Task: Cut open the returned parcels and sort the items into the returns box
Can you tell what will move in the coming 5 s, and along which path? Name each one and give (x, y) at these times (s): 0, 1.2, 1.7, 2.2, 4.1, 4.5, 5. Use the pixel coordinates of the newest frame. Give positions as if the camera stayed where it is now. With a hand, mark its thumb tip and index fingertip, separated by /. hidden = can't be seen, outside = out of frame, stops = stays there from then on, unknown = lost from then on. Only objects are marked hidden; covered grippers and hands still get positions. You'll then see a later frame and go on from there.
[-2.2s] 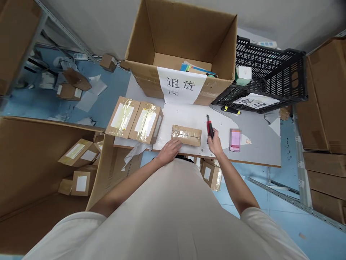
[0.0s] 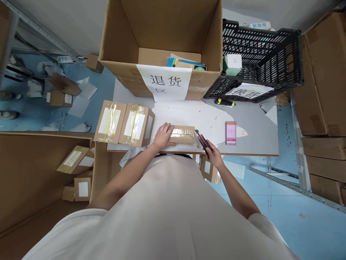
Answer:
red and black utility knife: (203, 142) (201, 137) (198, 131) (195, 145) (207, 137) (201, 133) (197, 133)
left hand: (175, 145)/(175, 127) (183, 140)/(172, 124) (173, 140)/(173, 134) (176, 124)/(176, 117) (174, 129)/(169, 116) (167, 137)/(166, 128) (165, 135)/(164, 130)
right hand: (206, 147)/(206, 141) (203, 142)/(203, 140) (198, 135)/(198, 132) (196, 146)/(196, 146) (206, 140)/(206, 140) (198, 137)/(198, 135) (195, 136)/(196, 135)

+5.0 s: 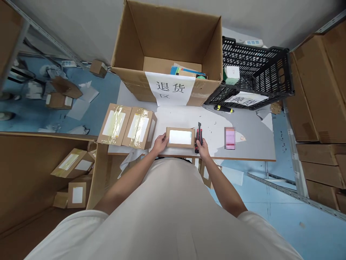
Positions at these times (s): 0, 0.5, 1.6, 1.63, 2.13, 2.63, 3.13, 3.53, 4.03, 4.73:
red and black utility knife: (198, 136) (200, 142) (169, 137) (169, 137) (206, 138) (214, 142) (214, 141) (213, 146) (201, 132) (210, 133)
left hand: (167, 138)/(166, 134) (168, 145)/(167, 140) (175, 149)/(180, 146) (175, 148)/(180, 146) (174, 148)/(181, 146) (181, 147)/(181, 133) (181, 147)/(181, 127) (183, 145)/(180, 125) (176, 143)/(175, 135) (175, 134)/(168, 131)
right hand: (197, 140)/(197, 139) (199, 145)/(199, 143) (189, 139)/(179, 135) (190, 139)/(179, 135) (223, 143)/(208, 138) (211, 146)/(211, 139) (209, 148)/(207, 140) (214, 153)/(212, 146) (193, 137)/(192, 135) (205, 135)/(204, 135)

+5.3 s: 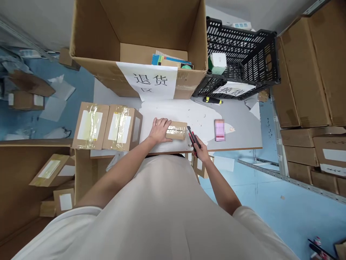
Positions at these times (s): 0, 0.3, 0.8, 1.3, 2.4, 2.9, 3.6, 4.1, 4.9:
red and black utility knife: (194, 139) (195, 140) (202, 134) (192, 132) (194, 138) stops
left hand: (172, 141)/(172, 122) (172, 140)/(172, 122) (173, 140)/(171, 121) (165, 147)/(168, 136) (160, 144)/(163, 133) (152, 132)/(159, 126) (167, 138)/(166, 135) (166, 144)/(158, 125) (166, 141)/(157, 124)
right hand: (195, 143)/(196, 136) (194, 146)/(194, 137) (202, 141)/(204, 134) (189, 131)/(191, 122) (183, 121)/(180, 116) (182, 143)/(180, 143) (179, 138)/(181, 135) (180, 133)/(179, 130) (163, 131)/(161, 131)

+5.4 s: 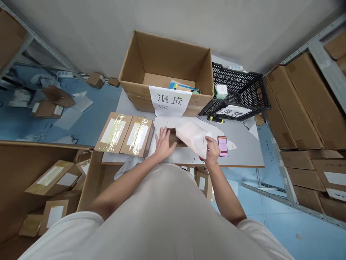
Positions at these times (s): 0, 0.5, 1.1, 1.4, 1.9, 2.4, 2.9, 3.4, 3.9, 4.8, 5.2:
white foam wrapping sleeve: (193, 136) (178, 133) (171, 135) (173, 138) (173, 134) (183, 125) (153, 124) (157, 133) stops
pink illustrated book: (193, 135) (178, 134) (171, 134) (174, 139) (173, 138) (184, 130) (197, 130) (180, 132) (177, 147) (187, 143) (181, 144)
left hand: (178, 144)/(172, 130) (167, 134)/(169, 131) (163, 137)/(169, 135) (162, 136)/(167, 134) (164, 132)/(166, 132) (175, 120)/(178, 121) (141, 130)/(148, 120) (172, 142)/(175, 134) (173, 148)/(181, 151) (174, 151)/(178, 145) (177, 151)/(183, 150)
right hand: (206, 143)/(201, 142) (211, 144)/(214, 131) (178, 148)/(174, 136) (189, 142)/(188, 131) (187, 143)/(187, 135) (186, 142)/(186, 134) (201, 141)/(201, 138) (192, 139)/(189, 133) (189, 134)/(184, 133) (205, 125)/(197, 126) (193, 131)/(191, 130)

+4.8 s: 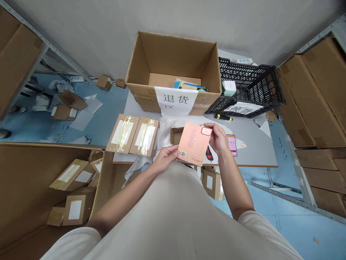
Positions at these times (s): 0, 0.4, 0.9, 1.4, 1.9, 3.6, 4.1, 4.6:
small taped cardboard parcel: (177, 136) (177, 136) (177, 136) (177, 136) (177, 136) (187, 135) (195, 139) (232, 173)
white foam wrapping sleeve: (164, 134) (164, 134) (164, 134) (164, 134) (164, 134) (164, 133) (171, 137) (202, 158)
pink illustrated book: (194, 144) (189, 145) (192, 138) (192, 137) (194, 122) (190, 87) stops
left hand: (181, 152)/(185, 146) (184, 152)/(190, 151) (180, 151)/(182, 152) (181, 151)/(183, 152) (180, 145)/(181, 143) (178, 150)/(172, 141) (182, 150)/(174, 140) (205, 161)/(204, 159)
right hand: (213, 125)/(205, 126) (200, 132)/(198, 130) (207, 124)/(203, 124) (207, 122)/(202, 121) (210, 110)/(209, 108) (194, 150)/(197, 145) (195, 155)/(202, 150) (217, 186)/(226, 189)

